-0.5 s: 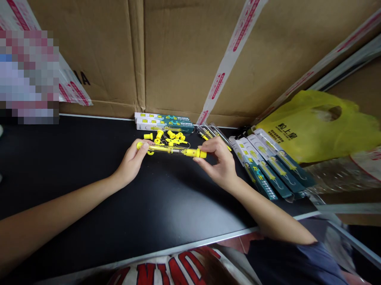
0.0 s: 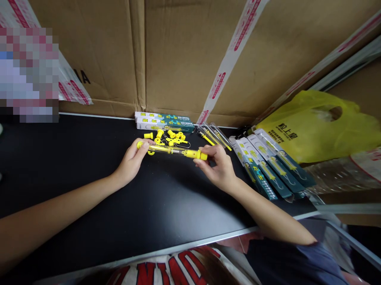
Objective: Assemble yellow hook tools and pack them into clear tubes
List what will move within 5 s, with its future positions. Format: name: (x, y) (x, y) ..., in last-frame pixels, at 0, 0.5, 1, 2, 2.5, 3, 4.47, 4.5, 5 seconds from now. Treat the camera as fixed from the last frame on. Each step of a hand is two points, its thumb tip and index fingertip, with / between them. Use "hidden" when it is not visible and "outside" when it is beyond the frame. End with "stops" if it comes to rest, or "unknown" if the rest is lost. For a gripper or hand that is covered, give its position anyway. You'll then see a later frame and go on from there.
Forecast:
left hand: (149, 142)/(154, 146) (149, 143)/(155, 146) (149, 143)/(155, 145) (146, 142)/(152, 143) (142, 140)/(148, 141) (142, 141)/(149, 140) (146, 142)/(150, 144) stops

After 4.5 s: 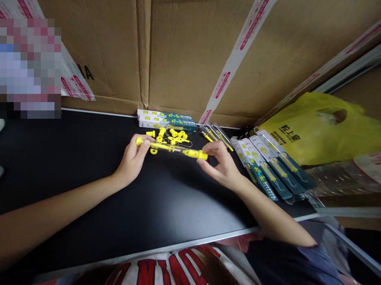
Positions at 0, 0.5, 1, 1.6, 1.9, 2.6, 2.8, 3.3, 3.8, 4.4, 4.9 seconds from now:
clear tube spring scale with yellow caps: (173, 148) (173, 149) (172, 149) (176, 149) (191, 149) (188, 166) (186, 162) (180, 156) (179, 158) stops
left hand: (149, 140)/(153, 142) (149, 140)/(153, 141) (148, 140)/(152, 141) (151, 141)/(154, 145) (167, 162)/(166, 158) (178, 181)/(182, 159) (190, 169)/(194, 138) (190, 162)/(195, 142) (190, 163)/(192, 145) (190, 165)/(192, 146) (192, 165)/(198, 147)
right hand: (198, 162)/(204, 156) (197, 162)/(200, 152) (196, 162)/(199, 153) (197, 161)/(204, 153) (218, 146)/(223, 137) (203, 163)/(202, 150) (195, 164)/(194, 151) (197, 149)/(194, 143) (194, 154)/(193, 145) (198, 151)/(196, 145) (198, 152)/(204, 150)

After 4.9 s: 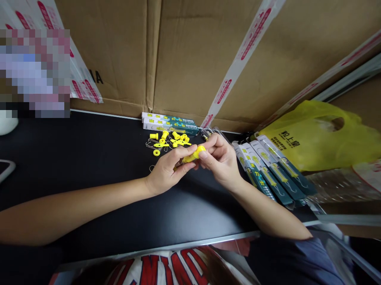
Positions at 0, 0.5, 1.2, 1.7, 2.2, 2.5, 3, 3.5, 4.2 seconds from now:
clear tube spring scale with yellow caps: (184, 160) (183, 158) (184, 160) (189, 167) (187, 163) (183, 158) (165, 139) (173, 156) (179, 157)
left hand: (194, 166)/(201, 149) (192, 164)/(198, 147) (193, 166)/(200, 150) (195, 172)/(206, 164) (194, 169)/(205, 155) (194, 162)/(199, 144) (174, 111)/(169, 101) (183, 134)/(179, 123) (192, 157)/(191, 151)
right hand: (200, 153)/(206, 152) (200, 155)/(196, 144) (200, 155)/(197, 150) (197, 158)/(214, 162) (199, 161)/(206, 159) (204, 153)/(200, 137) (171, 177)/(167, 167) (171, 181)/(166, 183) (200, 145)/(195, 143)

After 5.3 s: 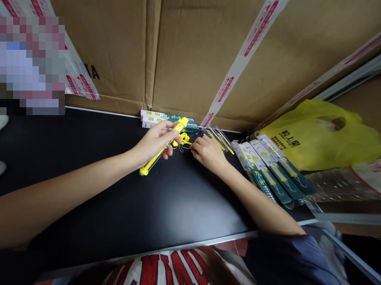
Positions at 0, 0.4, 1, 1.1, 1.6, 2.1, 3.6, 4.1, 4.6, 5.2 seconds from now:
clear tube spring scale with yellow caps: (164, 146) (165, 167) (167, 167) (167, 167) (165, 167) (164, 166) (161, 165) (160, 167) (159, 172) (160, 172)
metal wire loop handle: (193, 149) (197, 152) (195, 150) (195, 150) (194, 152) (190, 158) (186, 150) (185, 154) (184, 159) (190, 152)
left hand: (180, 132)/(180, 129) (182, 154)/(182, 153) (185, 157)/(185, 156) (184, 157)/(184, 156) (186, 156)/(182, 154) (184, 153)/(180, 151) (181, 153)/(177, 154) (181, 156)/(177, 156) (189, 154)/(177, 158) (182, 149)/(174, 155)
right hand: (193, 150)/(193, 150) (204, 153)/(203, 155) (193, 143)/(194, 145) (191, 143)/(191, 142) (201, 150)/(199, 151) (196, 158)/(195, 158) (188, 147)/(189, 150) (184, 152)/(186, 155) (184, 155)/(184, 158) (180, 150)/(182, 161)

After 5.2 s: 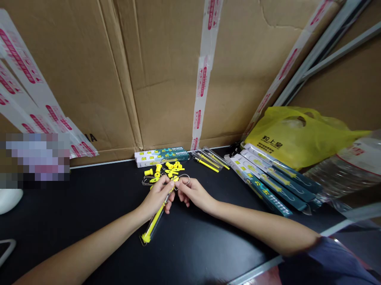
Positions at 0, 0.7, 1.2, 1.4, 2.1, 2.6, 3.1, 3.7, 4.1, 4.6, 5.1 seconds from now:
left hand: (176, 181)/(171, 188) (176, 179)/(172, 189) (173, 179)/(175, 191) (174, 179)/(174, 194) (174, 179)/(172, 190) (176, 179)/(172, 189) (177, 180)/(174, 191) (176, 178)/(173, 191) (177, 180)/(176, 189) (175, 179)/(171, 197) (181, 193)/(178, 189)
right hand: (174, 183)/(180, 192) (175, 186)/(183, 189) (177, 186)/(183, 191) (179, 182)/(184, 188) (182, 178)/(181, 187) (180, 180)/(183, 186) (179, 180)/(183, 186) (178, 186)/(178, 194) (178, 186)/(181, 196) (178, 187)/(180, 196) (181, 180)/(179, 182)

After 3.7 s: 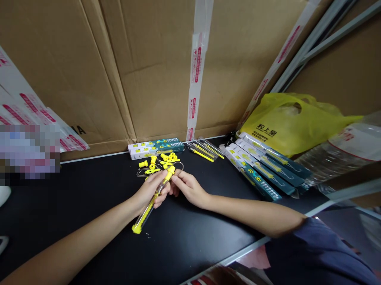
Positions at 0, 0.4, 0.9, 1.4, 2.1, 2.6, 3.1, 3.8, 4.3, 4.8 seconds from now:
clear tube spring scale with yellow caps: (154, 199) (153, 199) (151, 200) (154, 200) (161, 192) (161, 192) (162, 191) (163, 190) (162, 193) (166, 180)
metal wire loop handle: (177, 168) (178, 168) (176, 167) (182, 169) (184, 174) (184, 177) (187, 181) (186, 181) (187, 185) (193, 171)
left hand: (170, 170)/(168, 183) (171, 172)/(171, 180) (170, 171)/(166, 188) (176, 184)/(173, 181) (175, 183)/(172, 189) (175, 188)/(172, 192) (178, 190)/(169, 196) (175, 190)/(169, 191) (177, 194)/(169, 199) (172, 186)/(169, 182)
right hand: (173, 177)/(173, 185) (173, 177)/(176, 187) (172, 179)/(175, 187) (176, 171)/(173, 174) (174, 178)/(174, 176) (173, 185)/(175, 181) (175, 188)/(175, 184) (176, 187)/(177, 185) (177, 196)/(177, 188) (183, 178)/(181, 172)

